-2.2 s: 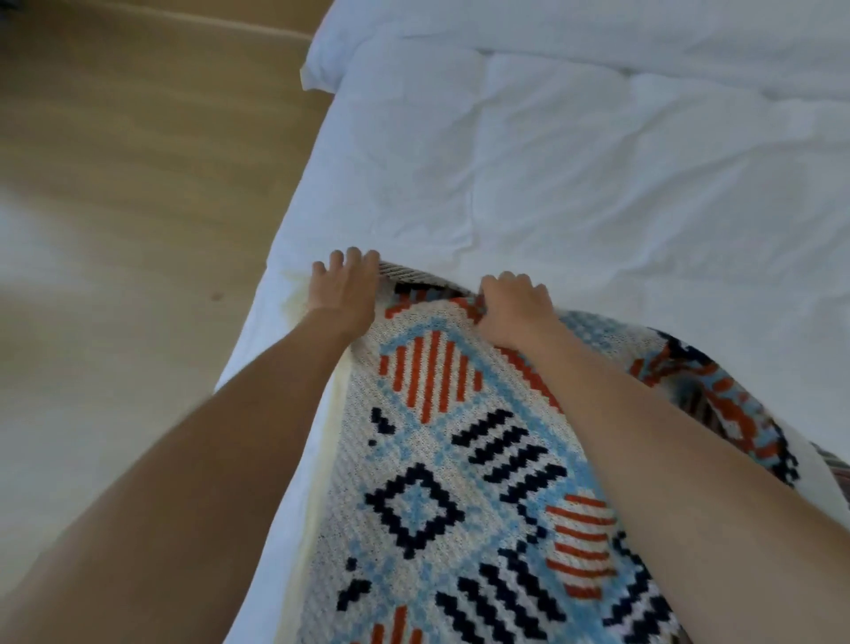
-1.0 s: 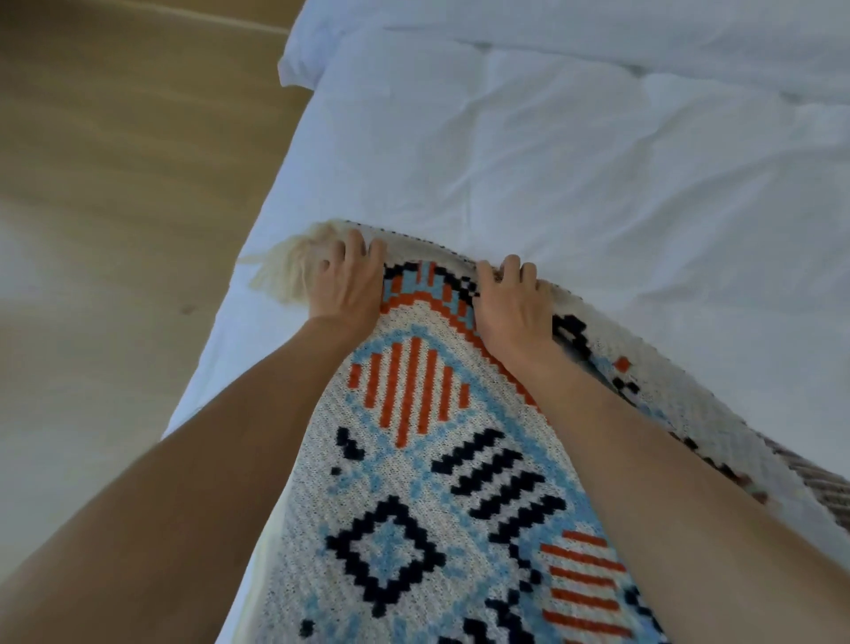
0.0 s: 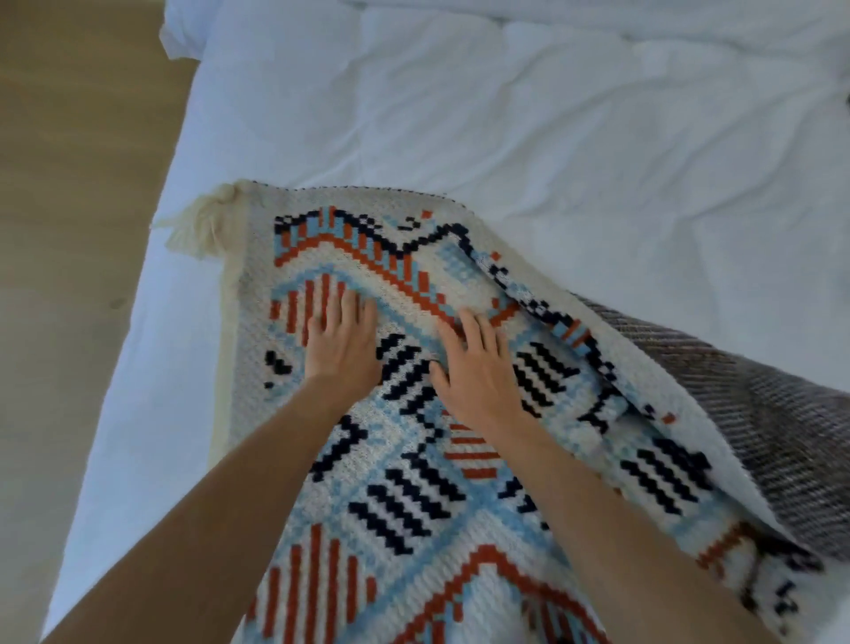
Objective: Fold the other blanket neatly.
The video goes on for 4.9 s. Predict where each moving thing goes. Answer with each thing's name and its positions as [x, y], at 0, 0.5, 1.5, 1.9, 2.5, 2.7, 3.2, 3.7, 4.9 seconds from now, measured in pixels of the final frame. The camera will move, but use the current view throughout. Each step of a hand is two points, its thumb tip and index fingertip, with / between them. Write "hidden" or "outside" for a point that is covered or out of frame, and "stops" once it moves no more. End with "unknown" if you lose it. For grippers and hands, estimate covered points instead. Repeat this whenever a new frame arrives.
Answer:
patterned knit blanket with tassels: [491, 445] [456, 448] [456, 448] [478, 439] [574, 481] [587, 479] [623, 509] [640, 520] [594, 519]
left hand: [368, 347]/[367, 295] [513, 577]/[515, 511] outside/[798, 628] [837, 636]/[831, 568] outside outside outside outside [834, 446]/[834, 410]
right hand: [435, 363]/[444, 327] [664, 629]/[657, 580] outside outside outside outside outside outside outside

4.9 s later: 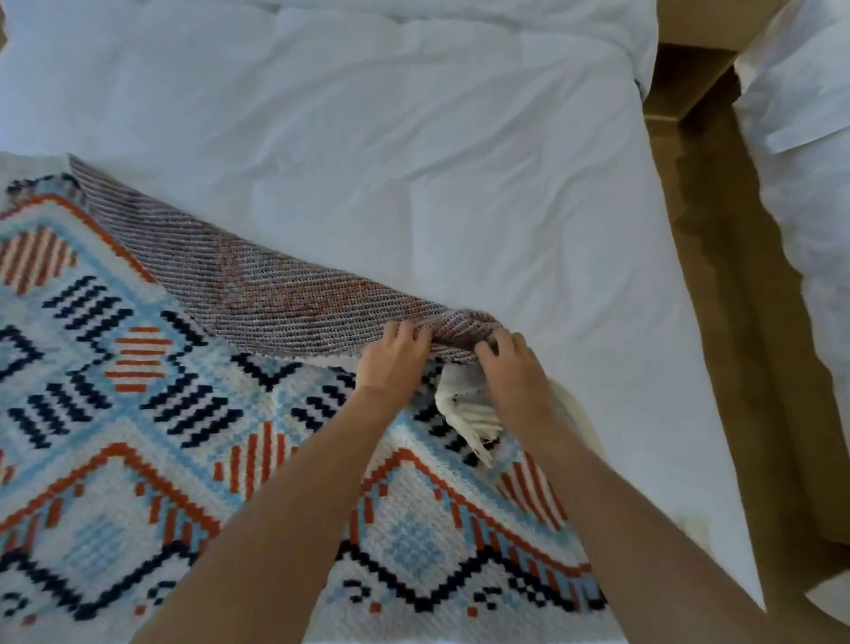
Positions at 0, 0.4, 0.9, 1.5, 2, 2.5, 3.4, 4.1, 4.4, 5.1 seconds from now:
patterned knit blanket with tassels: [246, 425] [289, 362] [299, 339] [359, 285] [352, 292] [346, 301] [281, 361] [330, 399] [348, 406] [351, 420]
left hand: [408, 354]/[419, 325] [443, 240]/[457, 208] [448, 221]/[458, 208] [480, 200]/[495, 170] [485, 193]/[495, 174] [519, 211]/[521, 181] [474, 402]/[469, 362] [533, 569]/[532, 522] [572, 565]/[567, 518] [601, 494]/[610, 452]
right hand: [504, 388]/[491, 366] [527, 266]/[544, 239] [547, 260]/[546, 256] [578, 190]/[579, 175] [581, 200]/[576, 189] [561, 209]/[573, 181] [528, 400]/[541, 368] [653, 613]/[665, 603] [640, 565]/[650, 546] [570, 615]/[582, 561]

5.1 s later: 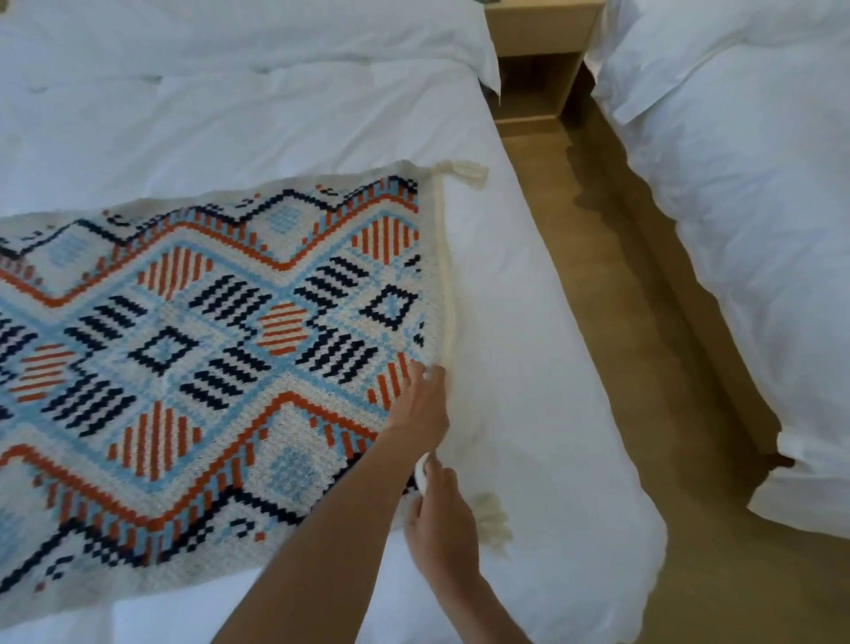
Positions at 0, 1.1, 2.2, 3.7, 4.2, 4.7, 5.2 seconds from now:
patterned knit blanket with tassels: [193, 365] [60, 396] [51, 409] [65, 403] [20, 400] stops
left hand: [431, 396]/[439, 363] [137, 410]/[159, 384] outside outside outside outside outside
right hand: [412, 501]/[421, 455] [101, 542]/[115, 514] outside outside outside outside outside

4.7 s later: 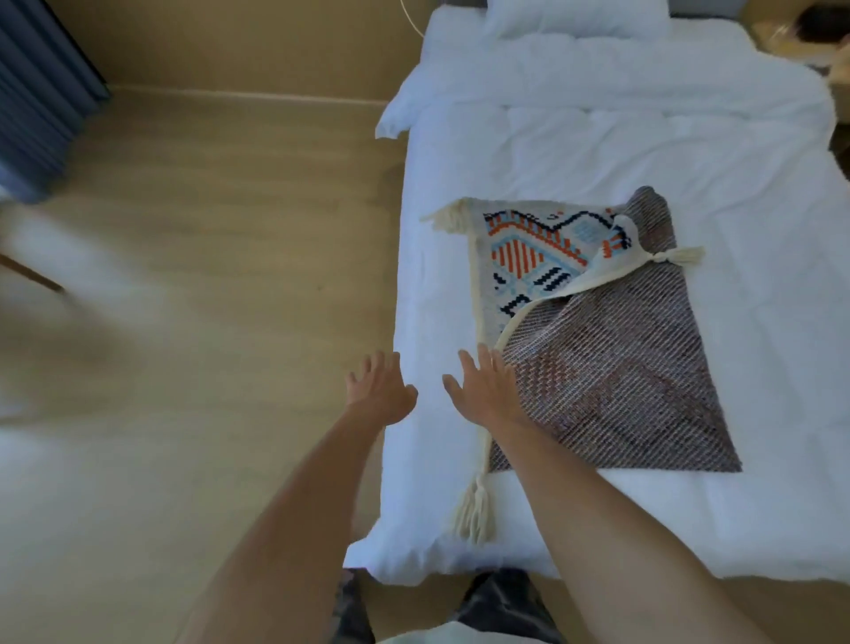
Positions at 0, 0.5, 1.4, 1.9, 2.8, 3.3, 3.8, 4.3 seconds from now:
patterned knit blanket with tassels: [598, 332] [598, 332] [598, 332] [598, 332] [581, 319] [581, 307] [581, 311] [580, 319]
left hand: [408, 383]/[394, 355] [308, 321]/[309, 290] [506, 214]/[519, 188] [564, 205]/[591, 196] [620, 258]/[651, 276] [599, 232]/[607, 233] [493, 207]/[502, 216] [477, 199]/[482, 206]
right hand: [448, 373]/[463, 349] [382, 329]/[413, 311] [545, 266]/[576, 271] [568, 256]/[591, 275] [579, 278]/[593, 290] [566, 275]/[570, 277] [494, 264]/[499, 261] [478, 293]/[492, 284]

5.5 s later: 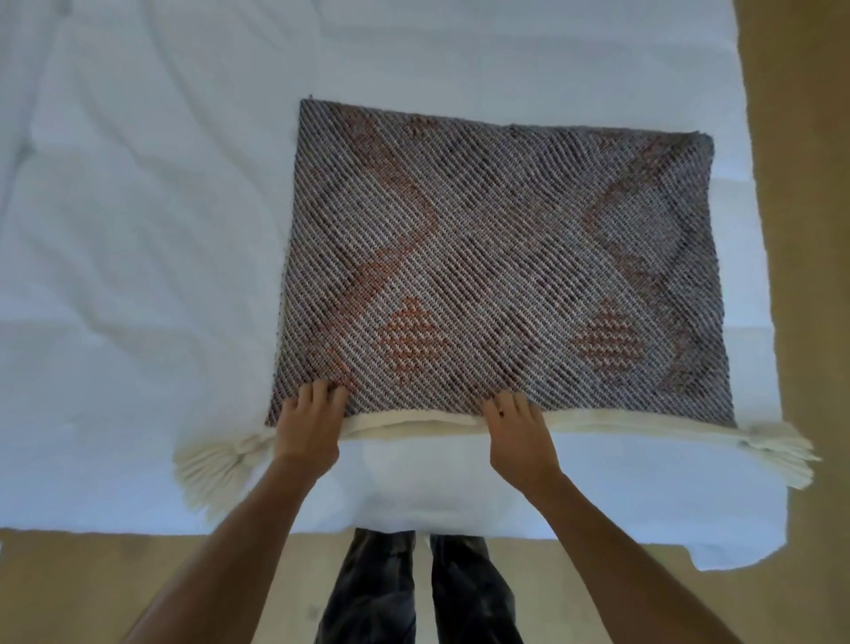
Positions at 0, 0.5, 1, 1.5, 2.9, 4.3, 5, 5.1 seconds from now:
patterned knit blanket with tassels: [505, 272] [501, 269] [495, 275] [476, 285] [469, 279] [413, 281] [420, 275] [413, 279]
left hand: [321, 449]/[331, 409] [379, 448]/[403, 415] [449, 440]/[477, 408] [512, 446]/[532, 416] [677, 259]/[697, 223] [300, 249]/[300, 211] [288, 314]/[281, 282] [281, 347]/[275, 323]
right hand: [512, 448]/[494, 423] [576, 418]/[566, 418] [631, 435]/[621, 411] [729, 450]/[717, 422] [624, 410]/[641, 373] [287, 376]/[295, 350] [283, 404]/[282, 379] [305, 400]/[299, 379]

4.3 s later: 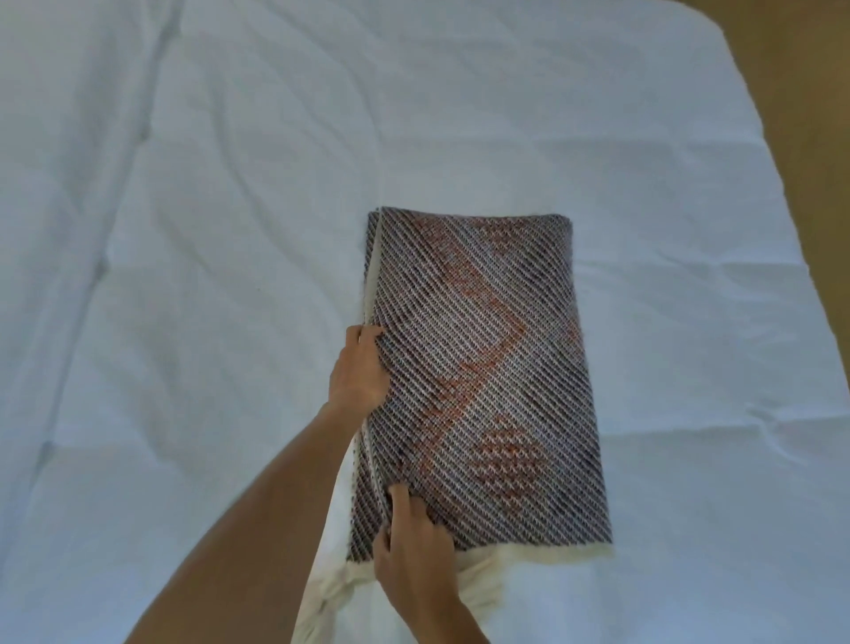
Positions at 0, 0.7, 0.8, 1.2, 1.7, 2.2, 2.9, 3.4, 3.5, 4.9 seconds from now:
patterned knit blanket with tassels: [478, 378] [483, 370] [475, 374] [475, 374] [475, 374] [475, 374] [475, 374] [473, 366] [473, 367] [483, 464]
left hand: [379, 365]/[376, 324] [369, 435]/[357, 398] [363, 472]/[352, 442] [347, 600]/[343, 551] [387, 457]/[358, 431] [407, 245]/[381, 219] [439, 240]/[420, 212] [413, 245]/[417, 220] [409, 243]/[414, 219] [384, 597]/[411, 537]
right hand: [381, 516]/[384, 481] [374, 544]/[366, 509] [396, 538]/[385, 510] [459, 581]/[449, 543] [509, 448]/[504, 426] [536, 280]/[533, 260] [510, 253]/[523, 225] [534, 251]/[532, 225] [542, 248]/[540, 228] [620, 565]/[600, 530]

